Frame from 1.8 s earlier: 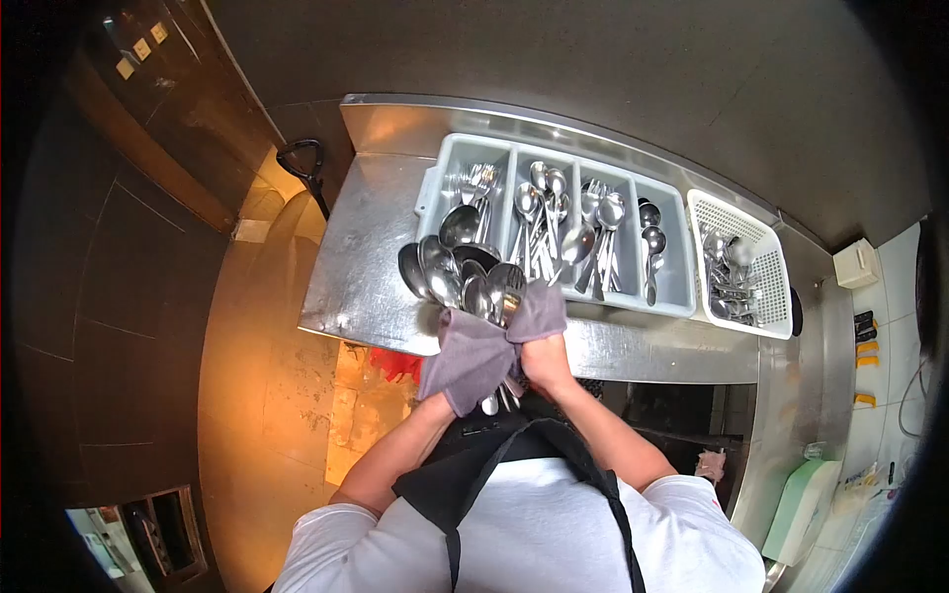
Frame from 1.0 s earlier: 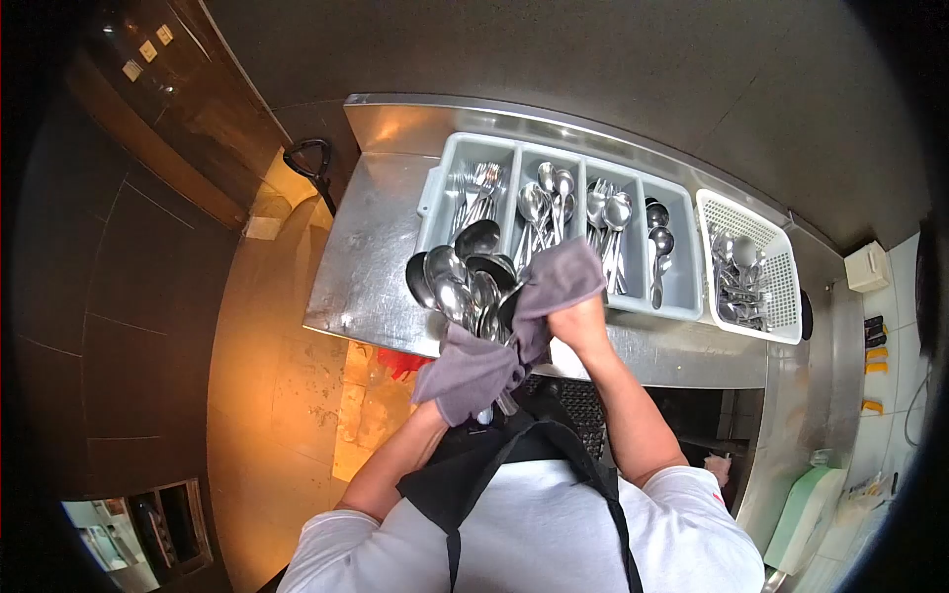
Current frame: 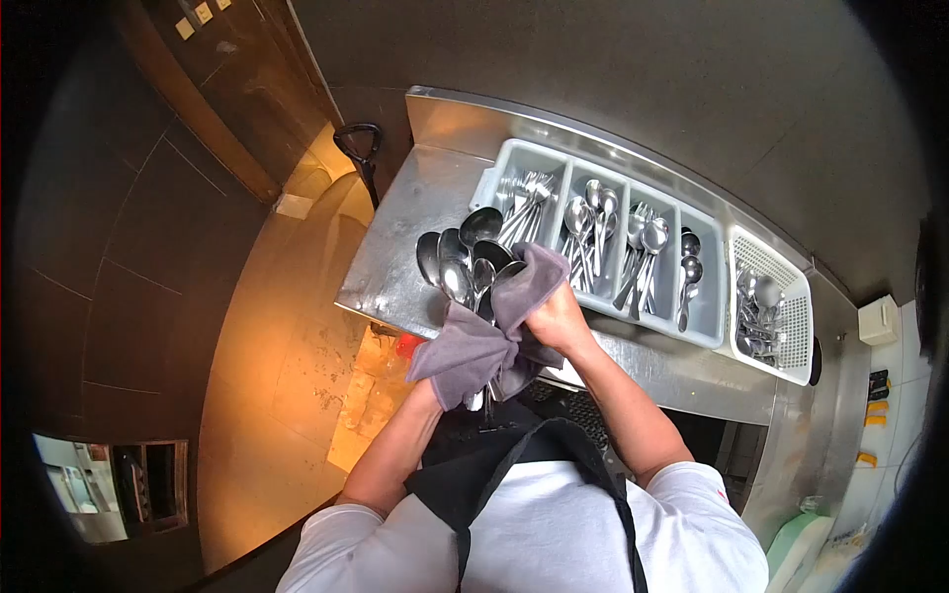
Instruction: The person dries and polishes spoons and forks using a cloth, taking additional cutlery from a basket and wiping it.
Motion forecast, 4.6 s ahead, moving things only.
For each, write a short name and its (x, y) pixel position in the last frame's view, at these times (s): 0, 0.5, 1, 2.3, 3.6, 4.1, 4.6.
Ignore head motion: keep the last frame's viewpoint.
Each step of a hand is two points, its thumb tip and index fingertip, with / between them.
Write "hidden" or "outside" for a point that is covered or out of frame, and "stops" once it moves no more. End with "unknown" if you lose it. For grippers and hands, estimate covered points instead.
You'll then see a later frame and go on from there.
purple-grey cloth: (489, 329) (515, 336) (568, 342) (588, 349) (618, 356) (595, 356) (586, 356)
bunch of large spoons and ladles: (467, 267) (496, 278) (540, 288) (585, 287) (627, 289) (598, 275) (566, 273)
dark steel ladle: (480, 227) (518, 244) (562, 253) (619, 265) (656, 269) (623, 247) (589, 246)
large steel serving spoon: hidden hidden hidden hidden (675, 315) (686, 303) (669, 248)
left hand: (498, 352)/(500, 349) (494, 360)/(500, 354) (547, 387)/(550, 380) (565, 375)/(563, 365) (592, 376)/(596, 364) (594, 364)/(597, 350) (578, 361)/(582, 346)
right hand: (509, 293)/(513, 262) (545, 304)/(556, 276) (627, 289)/(645, 272) (654, 299)/(667, 282) (697, 309)/(699, 305) (650, 325)/(644, 324) (656, 284)/(637, 299)

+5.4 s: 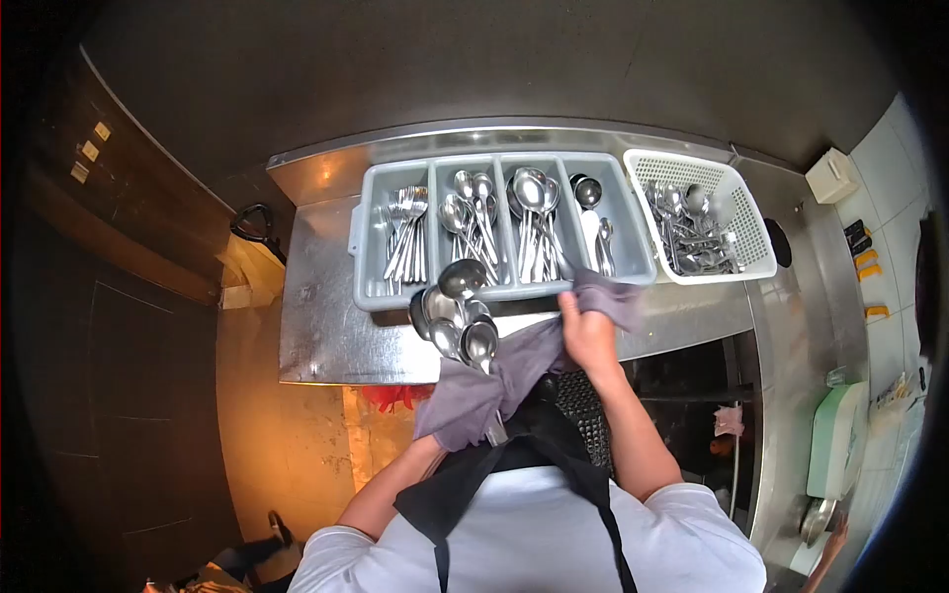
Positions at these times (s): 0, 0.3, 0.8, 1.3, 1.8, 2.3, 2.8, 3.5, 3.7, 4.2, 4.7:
purple-grey cloth: (512, 368) (515, 358) (544, 358) (483, 366) (452, 379) (464, 374) (553, 346) (594, 325) (582, 324) (572, 339) (549, 382)
bunch of large spoons and ladles: (457, 314) (454, 306) (462, 330) (437, 295) (430, 302) (390, 317) (396, 306) (435, 306) (451, 305) (465, 284) (499, 321)
dark steel ladle: (463, 279) (465, 269) (474, 294) (450, 257) (432, 265) (393, 278) (375, 272) (415, 263) (426, 260) (452, 255) (500, 286)
left hand: (501, 400)/(504, 382) (497, 404)/(502, 386) (490, 418)/(495, 401) (480, 386)/(490, 376) (478, 391)/(477, 377) (451, 382)/(449, 365) (490, 314)/(498, 316) (521, 333)/(510, 317) (536, 339)/(522, 317) (533, 332)/(532, 319) (562, 399)/(560, 394)
right hand: (568, 292)/(574, 291) (592, 350)/(589, 331) (633, 339)/(642, 303) (525, 311)/(517, 303) (469, 341)/(465, 336) (525, 301)/(502, 310) (680, 324)/(663, 304) (707, 277)/(698, 277) (690, 273)/(693, 284) (685, 304)/(670, 294) (560, 361)/(561, 326)

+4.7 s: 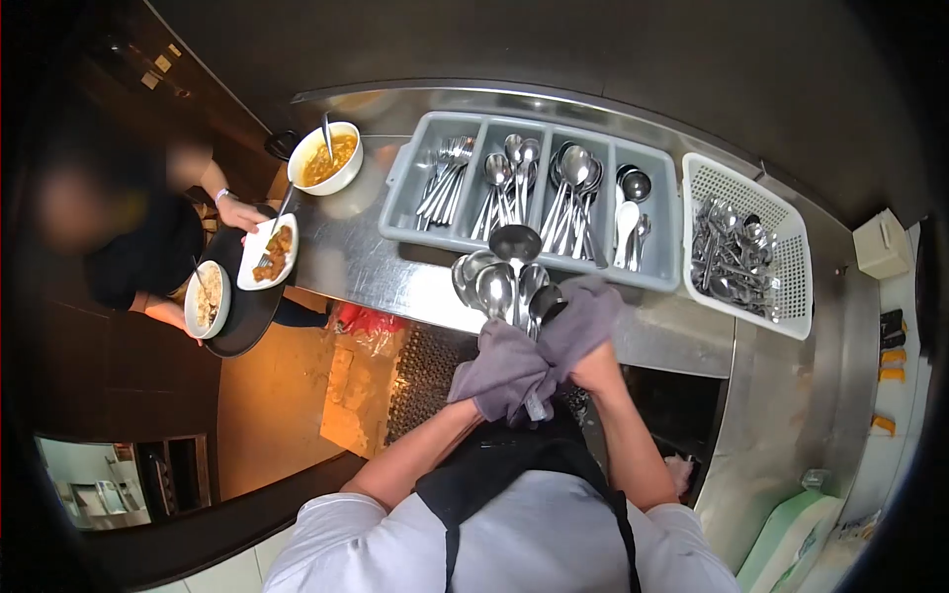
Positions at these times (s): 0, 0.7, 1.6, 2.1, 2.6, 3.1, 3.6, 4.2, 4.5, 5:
purple-grey cloth: (534, 356) (507, 318) (430, 307) (434, 306) (439, 312) (454, 310) (489, 304) (533, 312) (524, 318) (524, 308)
bunch of large spoons and ladles: (504, 279) (455, 248) (420, 224) (432, 217) (442, 225) (457, 261) (498, 234) (545, 246) (548, 264) (536, 238)
dark steel ladle: (515, 243) (462, 214) (462, 192) (471, 185) (477, 200) (507, 225) (577, 217) (641, 214) stops
left hand: (542, 378)/(543, 374) (514, 342)/(517, 318) (425, 324)/(435, 297) (446, 317)/(451, 290) (444, 324)/(451, 297) (442, 337)/(445, 315) (494, 330)/(499, 314) (538, 334)/(531, 324) (514, 339)/(515, 329) (525, 318)/(523, 302)
right hand: (550, 337)/(563, 302) (515, 268)/(512, 270) (452, 273)/(456, 266) (448, 244)/(443, 248) (447, 268)/(449, 269) (477, 240)/(488, 216) (525, 254)/(530, 243) (586, 269)/(575, 269) (583, 256)/(598, 248) (562, 256)/(560, 248)

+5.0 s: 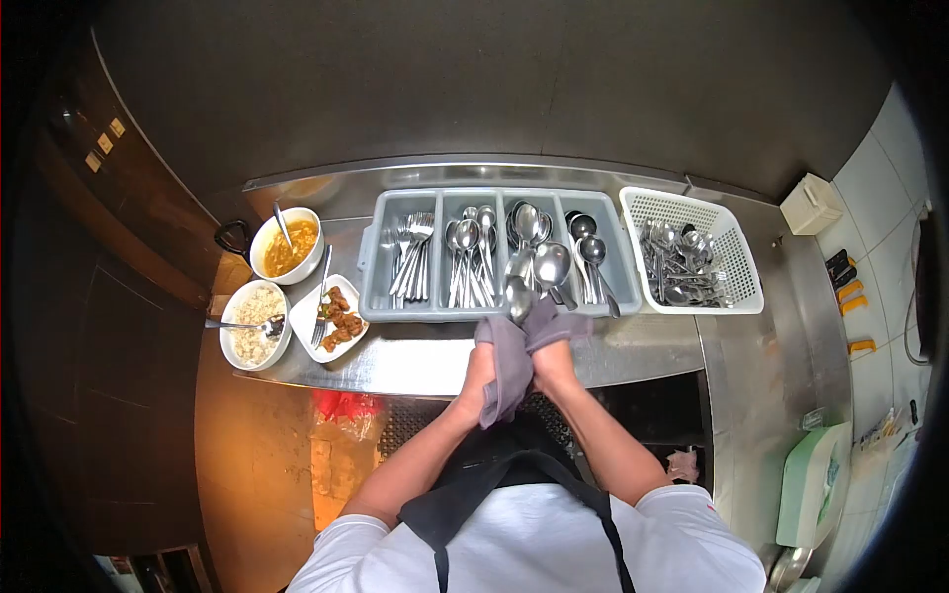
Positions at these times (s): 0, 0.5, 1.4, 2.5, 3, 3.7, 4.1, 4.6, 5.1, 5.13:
purple-grey cloth: (519, 353) (503, 358) (498, 355) (520, 347) (526, 358) (533, 340) stops
bunch of large spoons and ladles: (519, 289) (496, 291) (463, 309) hidden hidden hidden hidden hidden hidden hidden
round steel serving spoon: (552, 264) (531, 253) (539, 235) (539, 235) hidden hidden hidden hidden hidden hidden
broad steel serving spoon: hidden (494, 276) (467, 303) (548, 291) (555, 253) (542, 234) stops
left hand: (525, 360)/(519, 347) (505, 358)/(504, 352) (488, 385)/(487, 377) (510, 397)/(516, 393) (526, 354)/(533, 353) (442, 269)/(457, 253) (465, 274)/(461, 259) (467, 270)/(466, 259) stops
right hand: (541, 301)/(536, 295) (528, 291)/(514, 294) (507, 304)/(507, 302) (536, 297)/(539, 281) (530, 307)/(526, 316) (630, 391)/(633, 386) (652, 266)/(669, 271) (649, 260)/(656, 260) (648, 254)/(648, 257) (648, 253)/(647, 256)

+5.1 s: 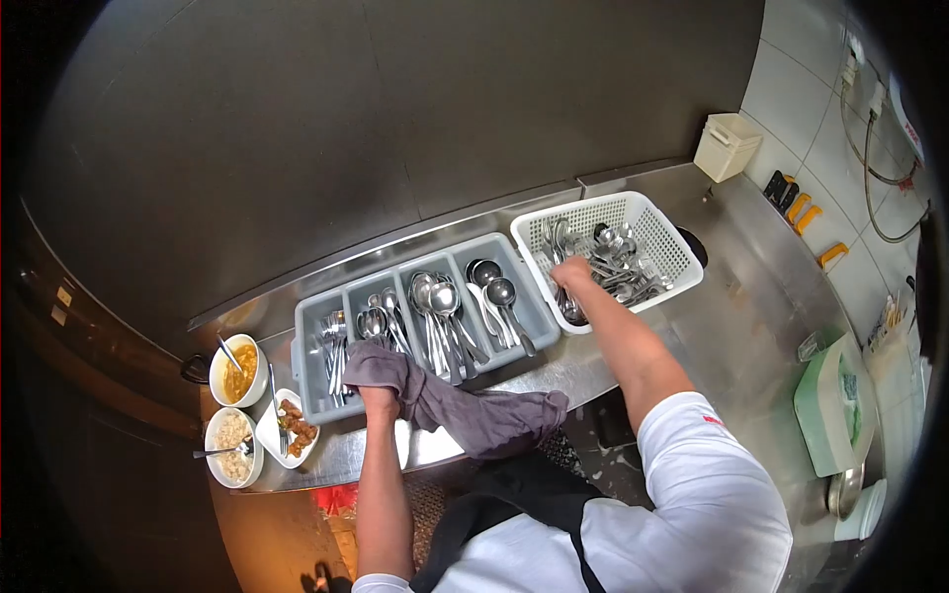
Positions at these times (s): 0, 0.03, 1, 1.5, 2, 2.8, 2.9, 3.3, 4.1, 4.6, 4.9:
purple-grey cloth: (452, 405) (453, 404) (455, 404) (535, 339) (531, 317) (496, 362) (496, 362) (487, 369) (483, 378) (480, 405) (478, 412)
bunch of forks and spoons: (564, 255) (565, 256) (604, 237) (579, 273) (581, 286) (586, 234) (574, 239) (561, 257) (559, 231) (579, 251) (614, 199)
left hand: (376, 356)/(376, 348) (376, 357)/(376, 348) (394, 356)/(399, 351) (554, 317)/(552, 316) (542, 287)/(540, 286) (468, 333)/(468, 332) (468, 335)/(467, 333) (465, 343)/(465, 340) (466, 356)/(460, 356) (457, 384)/(449, 381) (451, 392)/(441, 393)
right hand: (560, 273)/(562, 276) (559, 273)/(559, 276) (588, 222)/(591, 227) (605, 233)/(612, 246) (576, 289)/(572, 297) (591, 253)/(596, 243) (584, 261)/(585, 249) (585, 263)/(575, 258) (571, 243)/(575, 245) (566, 270)/(581, 259) (600, 221)/(607, 211)

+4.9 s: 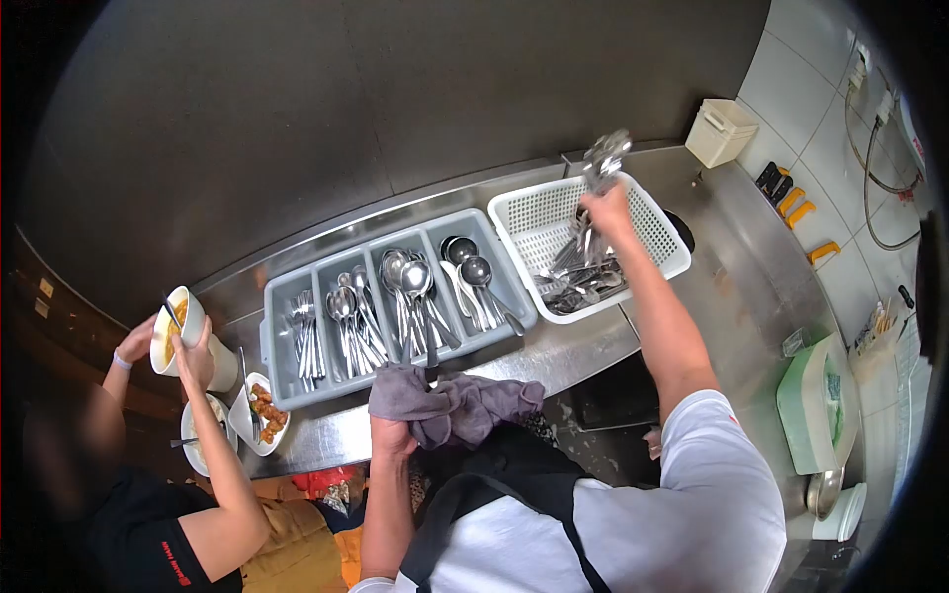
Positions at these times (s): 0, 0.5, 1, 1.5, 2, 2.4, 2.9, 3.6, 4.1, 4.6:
purple-grey cloth: (448, 403) (459, 393) (447, 403) (450, 407) (455, 409) (449, 415) (453, 411) (506, 404) (501, 526) (497, 556)
bunch of forks and spoons: (601, 178) (585, 222) (593, 208) (652, 195) (566, 236) (541, 241) (624, 196) (553, 326) (479, 458) (486, 513)
left hand: (419, 382)/(409, 383) (440, 375)/(429, 377) (419, 379)/(413, 378) (417, 391)/(413, 392) (436, 405)/(437, 395) (419, 415)/(417, 405) (415, 403)/(428, 401) (540, 414)/(535, 381) (524, 520)/(518, 487) (526, 552)/(524, 524)
right hand: (584, 200)/(592, 190) (600, 248)/(601, 238) (593, 222)/(602, 205) (624, 199)/(632, 193) (575, 254)/(580, 238) (558, 257)/(561, 241) (599, 202)/(605, 200) (527, 367)/(530, 345) (489, 525)/(472, 475) (537, 493)/(481, 457)

